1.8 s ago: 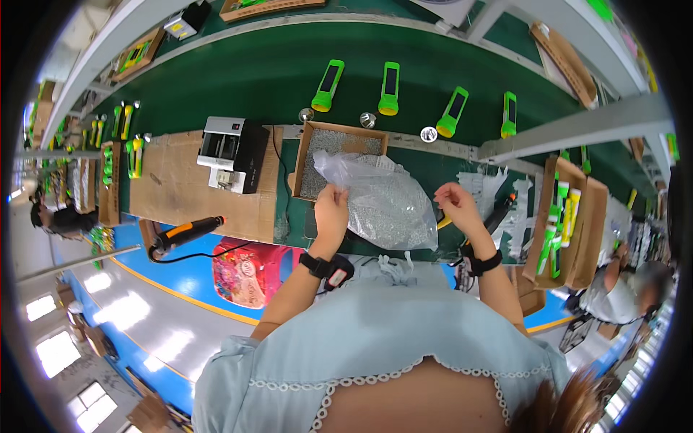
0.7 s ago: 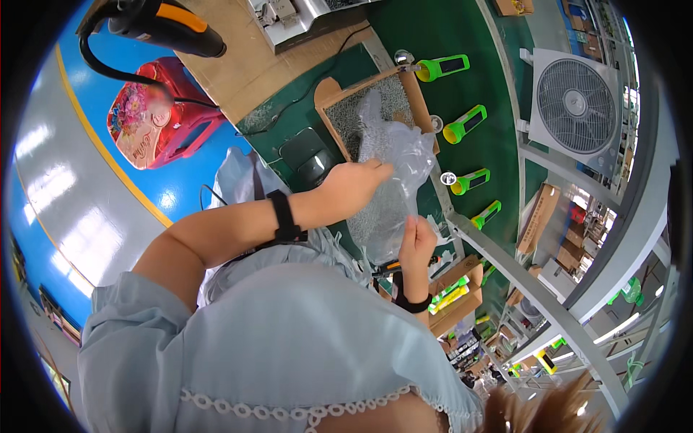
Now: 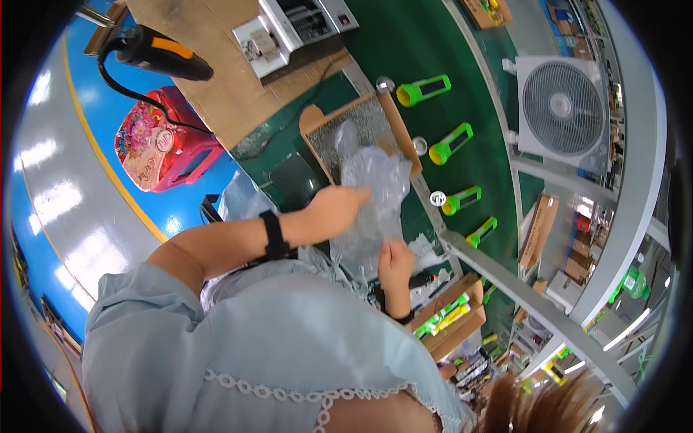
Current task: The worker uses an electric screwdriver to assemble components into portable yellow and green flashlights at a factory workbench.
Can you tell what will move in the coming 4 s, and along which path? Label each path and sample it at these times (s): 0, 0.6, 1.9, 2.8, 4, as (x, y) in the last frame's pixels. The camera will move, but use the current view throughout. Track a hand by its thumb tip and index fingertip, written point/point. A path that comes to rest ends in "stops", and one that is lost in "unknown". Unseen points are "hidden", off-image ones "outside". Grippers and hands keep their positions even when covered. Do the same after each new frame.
clear plastic bag of screws: (368, 204) (374, 207) (379, 198) (385, 206) (385, 207)
left hand: (359, 202)/(358, 202) (367, 198)/(365, 194) (354, 143)/(363, 131) (344, 152)/(378, 130) (367, 126)/(359, 125)
right hand: (383, 241)/(387, 252) (385, 231)/(399, 245) (415, 199)/(411, 191) (414, 214)/(408, 209) (413, 225)/(405, 224)

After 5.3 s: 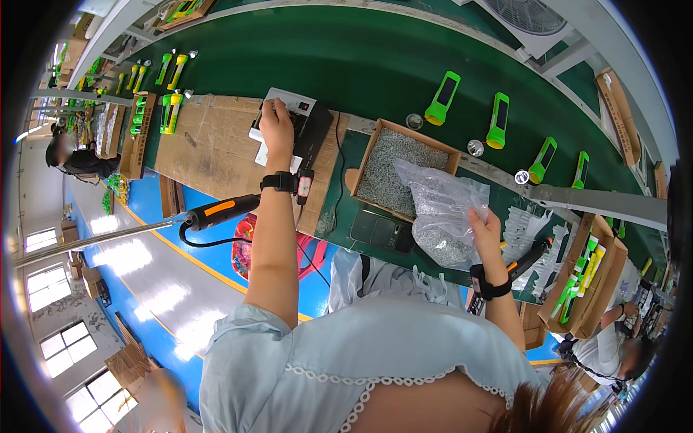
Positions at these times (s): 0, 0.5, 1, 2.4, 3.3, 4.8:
left hand: (280, 101)/(282, 105) (276, 101)/(279, 106) (270, 103)/(276, 106) (348, 154)/(339, 139) (398, 179)/(388, 171) (295, 102)/(310, 117)
right hand: (470, 210)/(467, 212) (470, 210)/(467, 209) (467, 209)/(465, 209) (482, 217)/(484, 209) (468, 213)/(465, 212) (463, 208)/(463, 208)

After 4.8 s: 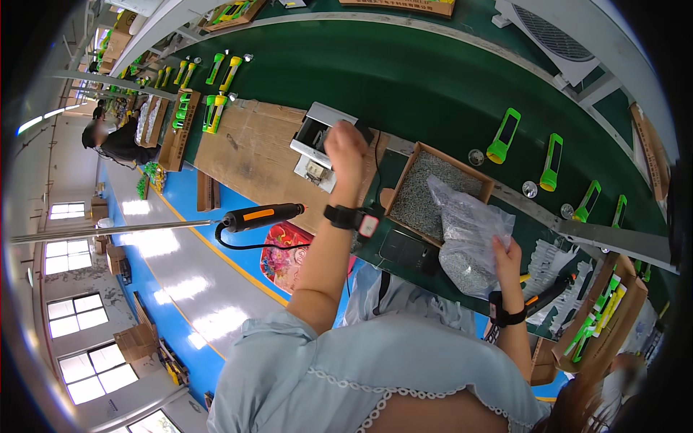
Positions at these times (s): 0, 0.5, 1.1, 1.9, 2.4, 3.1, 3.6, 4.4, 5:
clear plastic bag of screws: (472, 236) (470, 238) (471, 237) (464, 235) (470, 238) (480, 239) (478, 241) (474, 253) (476, 257)
left hand: (338, 120)/(352, 137) (285, 109)/(296, 117) (289, 110)/(297, 118) (297, 113)/(296, 109) (304, 112)/(299, 107) (359, 142)/(357, 150) (427, 251)/(425, 244) (459, 211)/(463, 206) (457, 234)/(464, 230)
right hand: (494, 238)/(493, 238) (495, 239)/(494, 241) (496, 239)/(494, 235) (486, 238)/(486, 244) (484, 233)/(486, 234) (505, 239)/(505, 239) (504, 243)/(503, 241) (488, 250)/(492, 246) (499, 274)/(500, 267)

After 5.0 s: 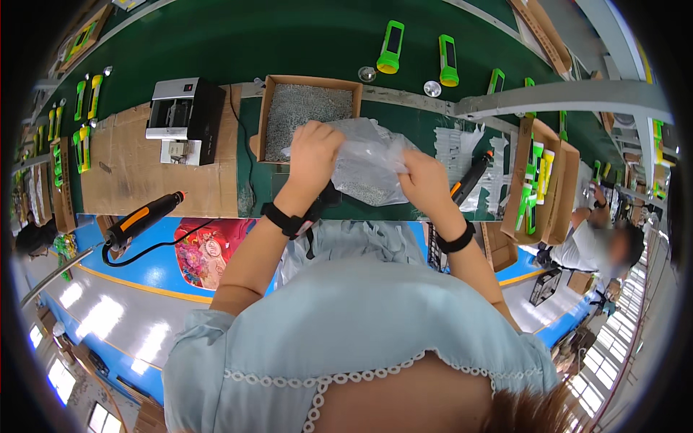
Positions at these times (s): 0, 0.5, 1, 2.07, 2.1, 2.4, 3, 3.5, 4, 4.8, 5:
clear plastic bag of screws: (366, 162) (348, 174) (365, 162) (374, 153) (374, 153) (380, 158) (427, 183) (435, 181) (419, 196) (433, 255) (420, 264)
left hand: (336, 148)/(342, 140) (373, 141)/(371, 138) (306, 144)/(294, 121) (344, 131)/(348, 116) (343, 131)/(345, 115) (358, 132)/(358, 122) (429, 178)/(431, 173) (427, 223)/(448, 186) (416, 225)/(418, 212) (382, 239)/(377, 235) (378, 266)/(377, 260)
right hand: (401, 170)/(398, 163) (376, 157)/(376, 117) (387, 138)/(400, 130) (406, 137)/(412, 132) (406, 138)/(412, 133) (412, 142)/(424, 142) (480, 191)/(473, 180) (451, 217)/(461, 170) (421, 224)/(423, 214) (402, 235)/(401, 228) (398, 260)/(395, 255)

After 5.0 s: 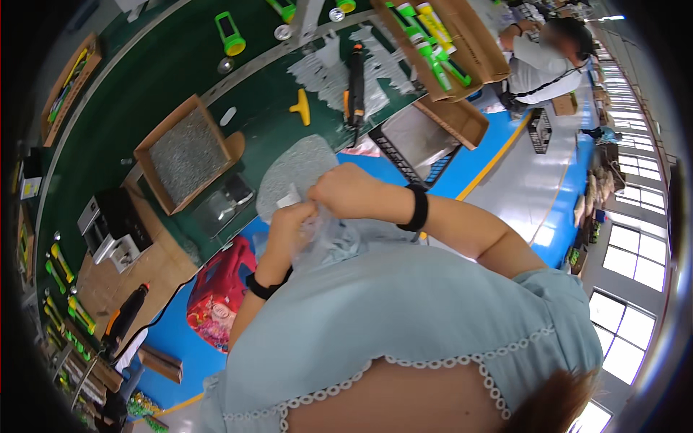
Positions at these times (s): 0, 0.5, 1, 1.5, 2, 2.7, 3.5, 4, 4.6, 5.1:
clear plastic bag of screws: (301, 189) (342, 220) (349, 202) (328, 146) (296, 124) (289, 132) (317, 134) (303, 133) (284, 132) (289, 128)
left hand: (315, 224)/(308, 218) (341, 248)/(339, 244) (336, 228)/(333, 228) (300, 149)/(301, 149) (285, 121)/(277, 123) (276, 121)/(266, 123) (343, 190)/(341, 190) (292, 130)/(283, 123) (282, 126)/(271, 123) (289, 127)/(285, 119)
right hand: (329, 203)/(324, 201) (358, 237)/(352, 236) (343, 228)/(341, 228) (311, 154)/(310, 152) (306, 189)/(306, 186) (308, 208)/(307, 208) (355, 238)/(352, 239) (374, 212)/(373, 212) (310, 211)/(308, 211) (326, 211)/(324, 211)

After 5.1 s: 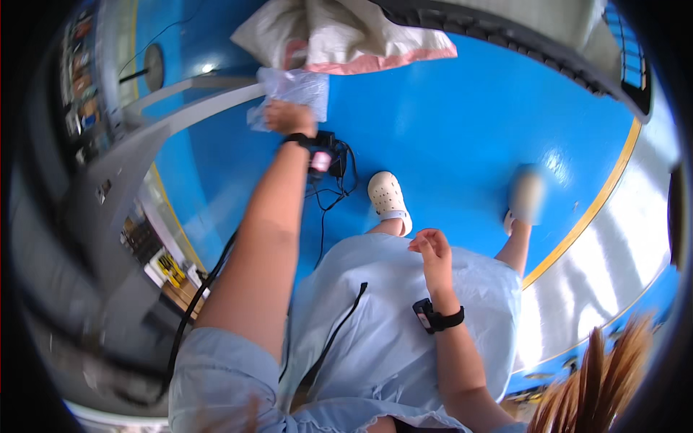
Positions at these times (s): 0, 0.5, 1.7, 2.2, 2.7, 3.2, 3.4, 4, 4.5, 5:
black and orange electric screwdriver: (63, 259) (63, 259) (63, 259) (232, 325) (220, 375) (229, 413) (234, 426) outside stops
red plastic stool with floral seat: hidden (313, 427) (337, 397) (302, 377) (302, 377) (302, 377) (302, 377) (356, 365) (366, 351) (364, 351)
left hand: (291, 107)/(276, 104) (477, 399)/(475, 392) (350, 419)/(351, 413) (338, 415)/(341, 413) (265, 362)/(268, 363) (264, 365)/(268, 366) (263, 363)/(266, 364) (360, 371)/(357, 368) (389, 359)/(377, 360) (385, 349)/(381, 346)

